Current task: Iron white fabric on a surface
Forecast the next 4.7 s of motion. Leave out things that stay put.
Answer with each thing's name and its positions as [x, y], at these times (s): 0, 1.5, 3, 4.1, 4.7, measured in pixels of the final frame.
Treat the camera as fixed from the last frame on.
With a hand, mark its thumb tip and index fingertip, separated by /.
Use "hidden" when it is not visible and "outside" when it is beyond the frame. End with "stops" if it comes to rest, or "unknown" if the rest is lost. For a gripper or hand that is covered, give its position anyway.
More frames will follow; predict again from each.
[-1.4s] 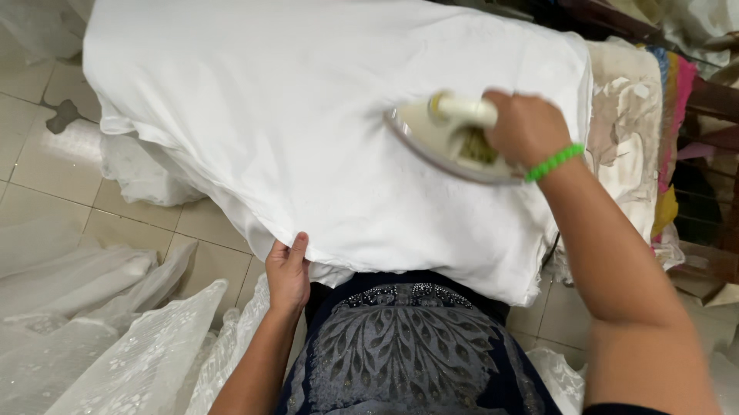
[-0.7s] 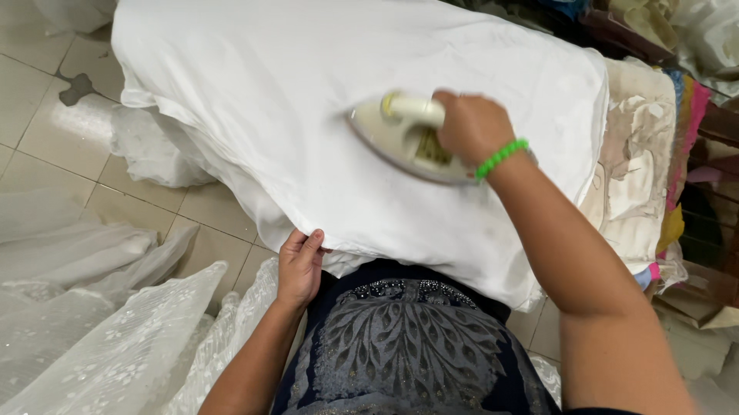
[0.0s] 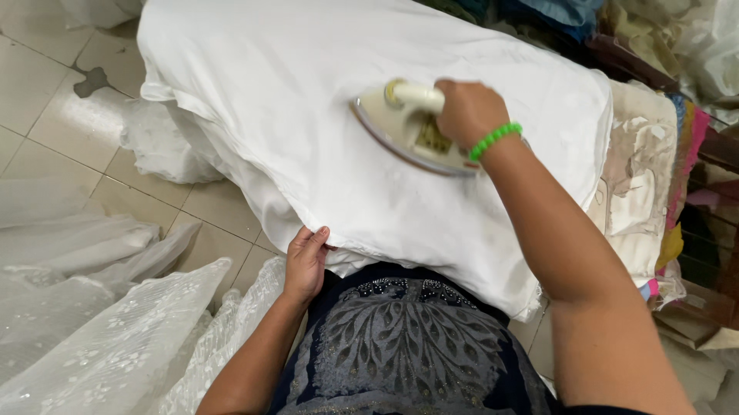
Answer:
cream electric iron: [413, 127] [550, 113] [579, 91] [401, 66] [224, 4]
white fabric: [358, 144] [357, 133] [354, 131] [346, 132] [325, 123]
left hand: [328, 231]/[332, 229] [346, 242]/[347, 233] [351, 245]/[349, 234] [359, 249]/[363, 235] [353, 242]/[358, 233]
right hand: [447, 121]/[436, 104] [593, 113]/[593, 94] [607, 88]/[618, 72] [434, 52]/[426, 41] outside

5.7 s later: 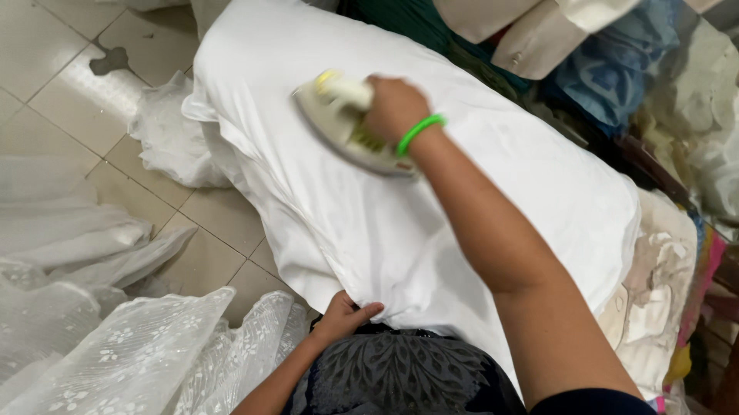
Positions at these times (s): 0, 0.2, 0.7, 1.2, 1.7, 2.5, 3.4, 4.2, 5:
cream electric iron: [351, 124] [317, 195] [552, 153] [508, 323] [650, 208] [724, 381] outside outside outside
white fabric: [387, 196] [407, 166] [405, 190] [413, 195] [421, 190] [461, 200] [463, 194] [503, 219] [418, 195]
left hand: [383, 314]/[385, 310] [380, 311]/[377, 312] [377, 308]/[377, 303] [370, 306]/[369, 301] [356, 295]/[341, 309] [632, 294]/[640, 271] [576, 219]/[566, 218] [646, 322]/[641, 309] [296, 133]/[242, 133]
right hand: [363, 122]/[368, 101] [341, 190]/[334, 179] [584, 157]/[582, 147] [567, 355]/[546, 321] [694, 226]/[696, 214] outside outside [690, 275]/[638, 258] [630, 186]/[636, 158]

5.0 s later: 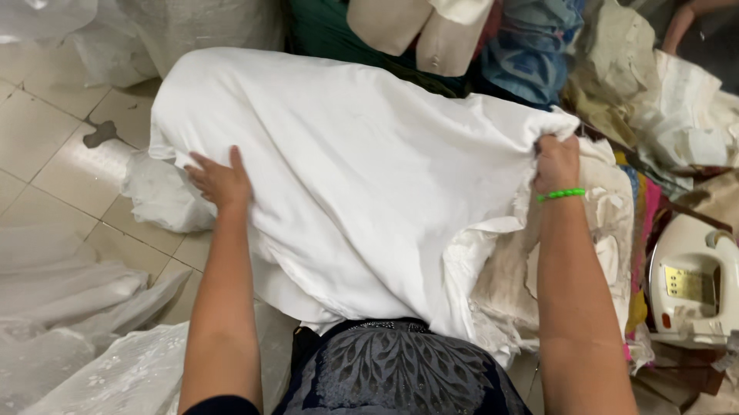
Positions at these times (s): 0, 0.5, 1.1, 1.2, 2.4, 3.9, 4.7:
white fabric: [352, 184] [346, 182] [338, 183] [366, 194] [355, 195] [379, 180] [376, 183]
left hand: [238, 148]/[192, 155] [163, 109]/[179, 111] [99, 247]/[105, 245] [180, 281]/[185, 280] [511, 332]/[510, 332] [532, 302]/[544, 277] [501, 343]/[507, 319]
right hand: [537, 145]/[537, 120] [579, 82]/[571, 92] [684, 210]/[704, 159] [688, 227]/[682, 200] [571, 223]/[552, 213] [634, 120]/[644, 106] [578, 248]/[598, 227]

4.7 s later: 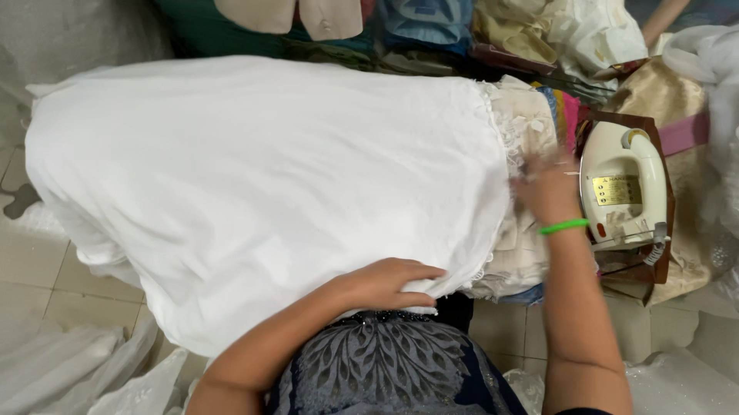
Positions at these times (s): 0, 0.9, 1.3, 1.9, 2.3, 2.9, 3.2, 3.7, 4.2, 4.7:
cream electric iron: [624, 187] [503, 188] [422, 140] [422, 241] [450, 119] [285, 89] [185, 161] [182, 96] [119, 121] [176, 90]
white fabric: [271, 184] [254, 190] [258, 188] [262, 187] [265, 187] [259, 187] [280, 202] [260, 186] [249, 187] [252, 191]
left hand: [436, 309]/[445, 280] [362, 295]/[369, 285] [364, 300]/[365, 299] [366, 303]/[366, 303] [364, 300]/[364, 300] [364, 297]/[368, 297] [354, 285]/[359, 283] [323, 257]/[323, 251] stops
right hand: [507, 185]/[522, 158] [532, 206]/[545, 182] [442, 140]/[444, 118] [448, 249]/[445, 230] [469, 114]/[478, 94] [285, 76]/[296, 68] [182, 157]/[191, 147] [188, 76]/[188, 71] [118, 101]/[116, 95] [173, 68]/[180, 60]

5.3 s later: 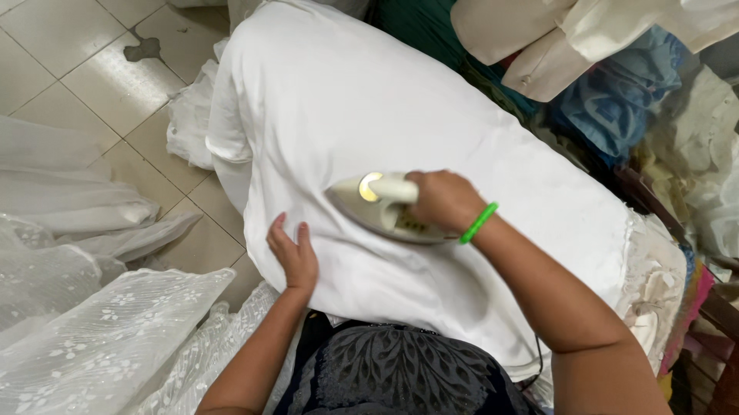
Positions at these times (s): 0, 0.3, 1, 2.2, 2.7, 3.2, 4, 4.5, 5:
cream electric iron: [387, 205] [415, 147] [441, 266] [623, 221] [524, 316] [554, 180] [469, 164] [359, 143] [297, 90]
white fabric: [398, 161] [386, 199] [387, 191] stops
left hand: [307, 233]/[288, 224] [309, 226]/[273, 237] [288, 235]/[292, 238] [441, 191]/[429, 157] [440, 190]/[428, 158] [404, 218]/[394, 184] [370, 226]/[351, 193] [369, 230]/[320, 204] [362, 233]/[319, 208]
right hand: [416, 209]/[411, 192] [439, 145]/[437, 129] [477, 283]/[470, 259] [641, 230]/[659, 225] [562, 347]/[560, 324] [580, 184]/[588, 174] [496, 168]/[496, 154] [378, 143]/[378, 131] [294, 82]/[312, 73]

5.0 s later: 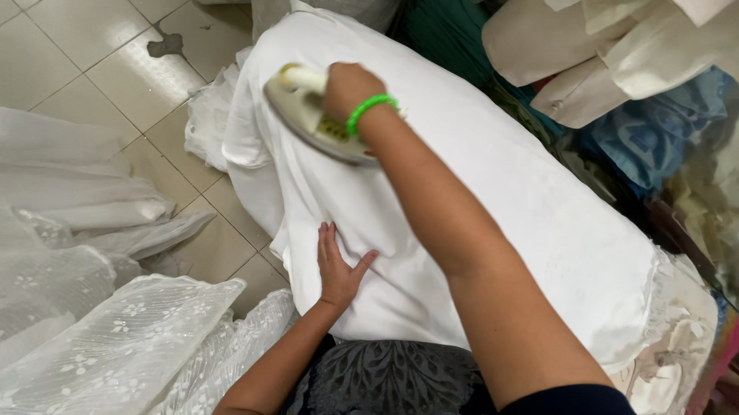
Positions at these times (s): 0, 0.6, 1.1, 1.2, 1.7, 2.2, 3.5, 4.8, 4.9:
cream electric iron: [318, 113] [508, 138] [424, 226] [458, 214] [611, 267] [532, 321] [517, 163] [572, 298] [544, 340]
white fabric: [398, 213] [414, 208] [419, 205] [413, 210] [412, 213] [408, 210] [400, 204] [424, 211] [428, 212]
left hand: [374, 259]/[332, 230] [380, 257]/[365, 271] [372, 263]/[372, 265] [369, 264]/[370, 265] [343, 272]/[340, 275] [278, 272]/[277, 270] [280, 264]/[280, 260] [286, 235]/[282, 237] [306, 226]/[301, 228]
right hand: [315, 106]/[334, 96] [525, 129]/[541, 129] [453, 234]/[453, 214] [484, 221]/[486, 201] [634, 278]/[653, 268] [565, 345]/[566, 320] [541, 163]/[547, 148] [605, 320]/[599, 303] [572, 368]/[563, 341]

